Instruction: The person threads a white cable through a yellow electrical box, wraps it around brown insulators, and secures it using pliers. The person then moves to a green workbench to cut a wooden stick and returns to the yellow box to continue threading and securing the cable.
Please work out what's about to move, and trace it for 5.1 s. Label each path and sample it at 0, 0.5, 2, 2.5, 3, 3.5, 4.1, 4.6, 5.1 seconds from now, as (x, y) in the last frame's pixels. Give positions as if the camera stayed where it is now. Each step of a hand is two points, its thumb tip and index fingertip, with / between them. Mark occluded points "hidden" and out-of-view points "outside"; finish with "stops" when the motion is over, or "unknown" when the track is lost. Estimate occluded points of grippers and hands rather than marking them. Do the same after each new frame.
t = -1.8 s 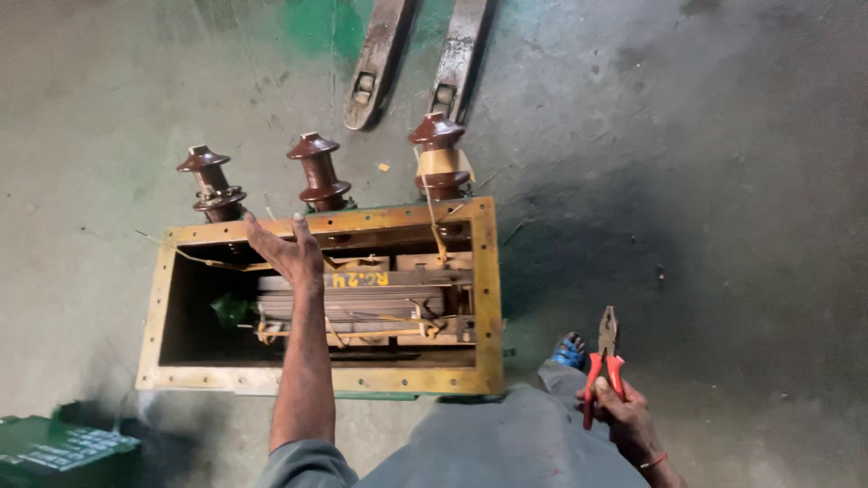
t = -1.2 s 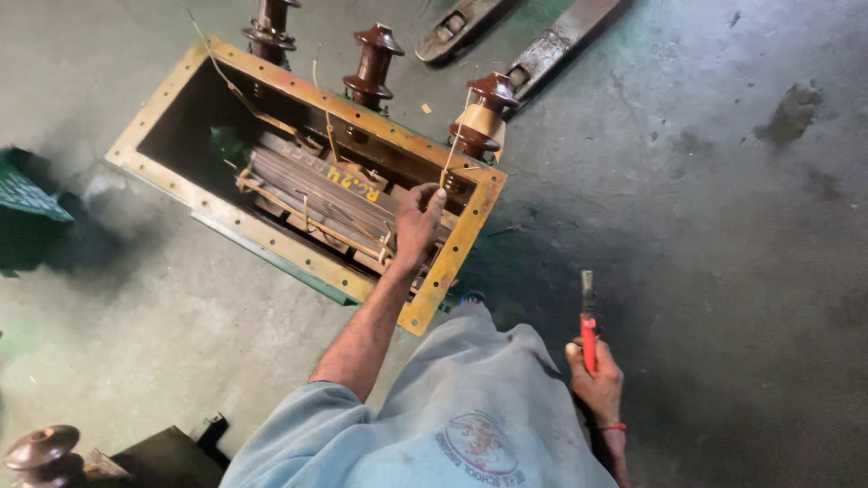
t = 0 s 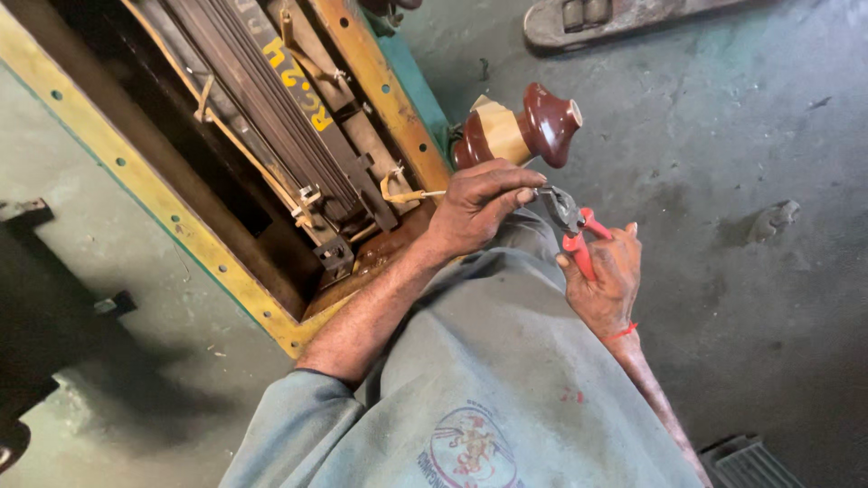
red-handled pliers: (575, 228) (572, 237) (605, 306) (608, 286) (597, 302) (619, 318) (602, 306) (613, 318) (614, 321)
white cable with tan sleeve: (431, 194) (435, 194) (430, 212) (436, 213) (440, 212) (436, 219) (435, 218) (429, 215) (431, 210)
left hand: (526, 198)/(537, 183) (532, 214)/(545, 197) (534, 274)/(539, 250) (549, 260)/(556, 231) (554, 256)/(560, 239) (550, 271)/(552, 253) (553, 268)/(555, 248) (542, 286)/(541, 265) (539, 286)/(538, 273)
right hand: (553, 254)/(576, 249) (559, 251)/(572, 248) (647, 327)/(634, 347) (595, 323)/(595, 316) (581, 336)/(581, 312) (657, 361)/(665, 379) (584, 347)/(593, 339) (629, 370)/(635, 370) (627, 357)/(621, 351)

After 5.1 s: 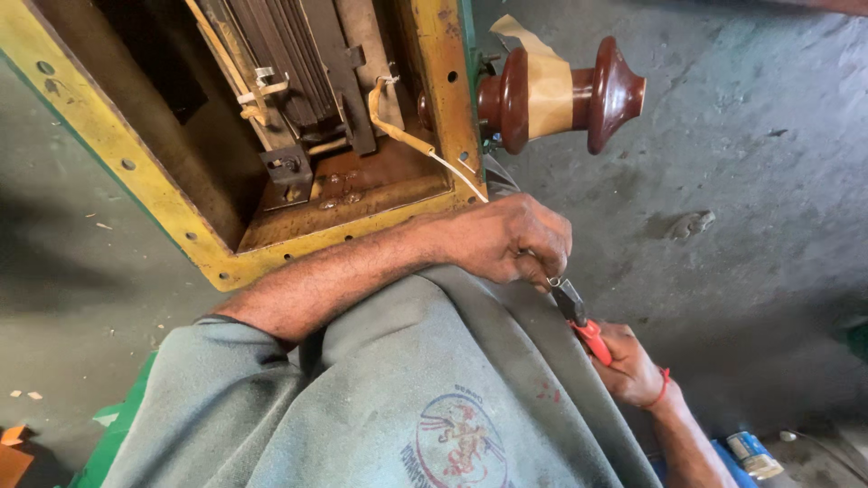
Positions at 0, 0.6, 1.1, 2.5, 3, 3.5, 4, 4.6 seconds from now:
red-handled pliers: (579, 319) (606, 270) (651, 188) outside outside outside outside outside
white cable with tan sleeve: (443, 163) (442, 162) (327, 89) stops
left hand: (543, 289)/(548, 276) (557, 268)/(554, 255) (613, 237)/(648, 157) outside outside outside outside outside
right hand: (581, 356)/(576, 348) (589, 303)/(589, 300) (636, 233)/(624, 226) outside outside outside outside outside

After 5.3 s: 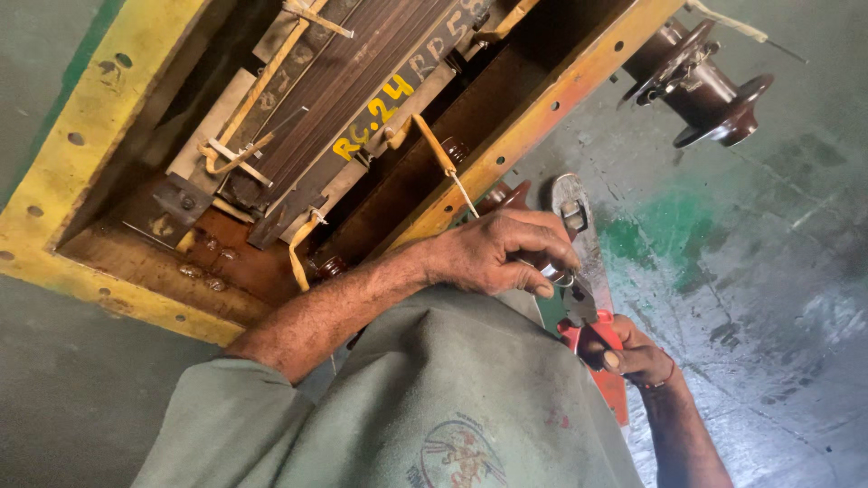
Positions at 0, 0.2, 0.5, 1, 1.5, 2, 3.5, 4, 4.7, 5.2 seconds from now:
red-handled pliers: (587, 319) (585, 323) (580, 334) (614, 321) (574, 320) (586, 327) (575, 295) (629, 261) (698, 235) (731, 153)
white cable with tan sleeve: (456, 180) (457, 175) (461, 173) (461, 170) (467, 170) (466, 173) (461, 171) hidden hidden (522, 46)
white cable with tan sleeve: (698, 7) (698, 7) (698, 7) (698, 7) (698, 7) (698, 7) (698, 7) (698, 7) outside outside
left hand: (548, 296)/(574, 267) (549, 291)/(566, 267) (539, 298)/(553, 278) (558, 288)/(572, 273) (569, 281)/(575, 271) (560, 284)/(564, 273) (533, 274)/(544, 254) (625, 217)/(653, 176) outside outside
right hand: (607, 362)/(609, 362) (621, 356)/(612, 358) (622, 360)/(589, 362) (591, 360)/(589, 341) (557, 359)/(553, 337) (585, 377)/(577, 354) (557, 321)/(568, 297) (608, 295)/(599, 296) (669, 267)/(664, 261) (704, 197)/(720, 188)

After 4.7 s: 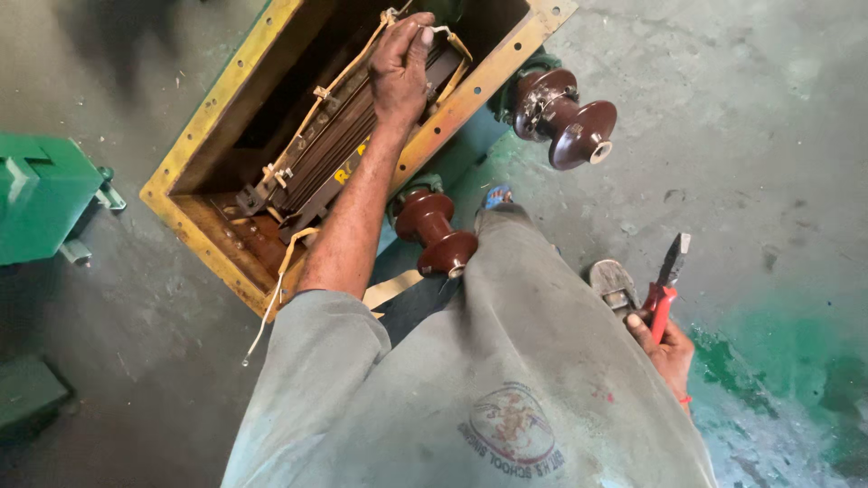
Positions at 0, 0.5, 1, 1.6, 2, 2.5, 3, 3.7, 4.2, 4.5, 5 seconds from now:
red-handled pliers: (665, 287) (629, 184) (573, 120) (583, 122) (583, 134) (589, 139) (584, 147) (594, 149) (624, 154) (593, 156) (599, 156)
white cable with tan sleeve: (442, 31) (452, 19) (461, 8) (452, 10) (453, 18) (453, 21) (454, 28) (461, 38) (464, 34) (470, 36) (471, 39)
left hand: (430, 21)/(431, 7) (499, 26)/(504, 17) (531, 34)/(545, 18) (523, 38)/(537, 14) (527, 49)/(541, 22) (528, 57)/(541, 27) (525, 66)/(542, 30) (522, 83)/(542, 53) (538, 73)/(555, 42) (550, 69)/(560, 45) (552, 74)/(561, 41)
right hand: (631, 319)/(632, 316) (607, 223)/(625, 216) (547, 156)/(563, 138) (554, 144)/(573, 123) (554, 153)/(573, 136) (565, 148)/(579, 139) (555, 166)/(567, 160) (633, 157)/(615, 173) (603, 192)/(610, 185) (563, 187)/(574, 191) (561, 185)/(577, 186)

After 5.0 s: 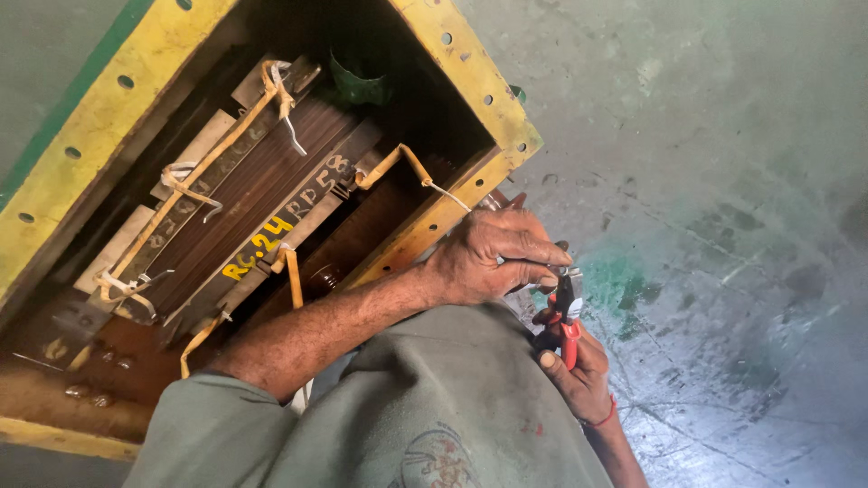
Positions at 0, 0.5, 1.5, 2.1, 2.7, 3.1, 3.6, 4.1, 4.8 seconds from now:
red-handled pliers: (567, 317) (569, 329) (569, 340) (558, 340) (569, 314) (560, 310) (568, 300) (599, 266) (687, 260)
green plastic cup: (361, 77) (361, 77) (361, 77) (361, 77) (361, 77) (361, 77) (361, 77) (361, 77) (307, 74)
white cable with tan sleeve: (434, 187) (435, 187) (433, 194) (435, 187) (433, 196) (432, 195) (420, 188) (393, 185) (393, 185)
left hand: (550, 287)/(564, 262) (550, 290)/(559, 273) (535, 309)/(551, 285) (525, 309)/(536, 299) (524, 308)/(525, 297) (521, 309)/(527, 294) (522, 260)/(531, 238) (338, 123)/(303, 42) (315, 88)/(278, 77)
right hand: (539, 357)/(544, 338) (566, 378)/(555, 360) (556, 390)/(560, 372) (552, 369)/(558, 363) (548, 340)/(559, 325) (556, 327)/(562, 314) (544, 323)/(550, 303) (574, 300)/(574, 288) (610, 251)/(612, 243)

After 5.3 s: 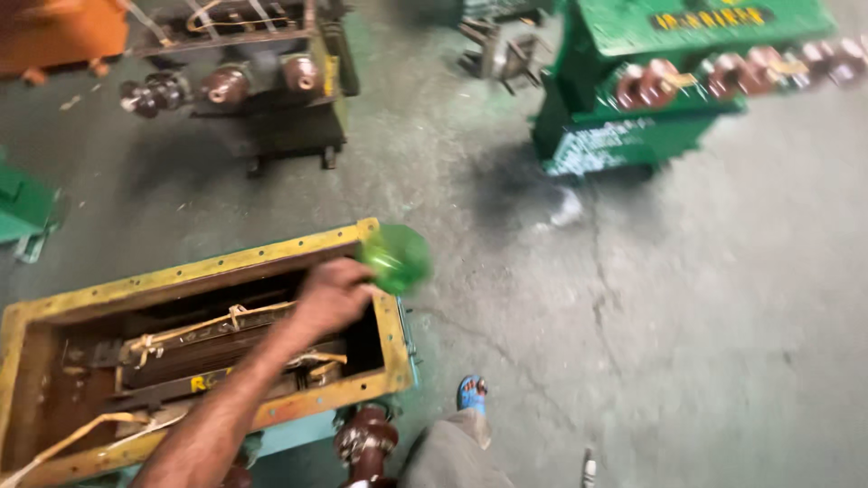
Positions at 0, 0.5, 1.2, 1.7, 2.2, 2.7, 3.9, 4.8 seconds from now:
red-handled pliers: hidden hidden (594, 192) (580, 113) (560, 63) (516, 20) outside outside
green plastic cup: (396, 258) (552, 237) (554, 112) (524, 39) outside outside outside outside
left hand: (375, 292)/(371, 277) (525, 274)/(524, 265) (537, 156)/(532, 150) (508, 83)/(507, 77) (516, 26)/(512, 22) (473, 7)/(470, 5) outside outside

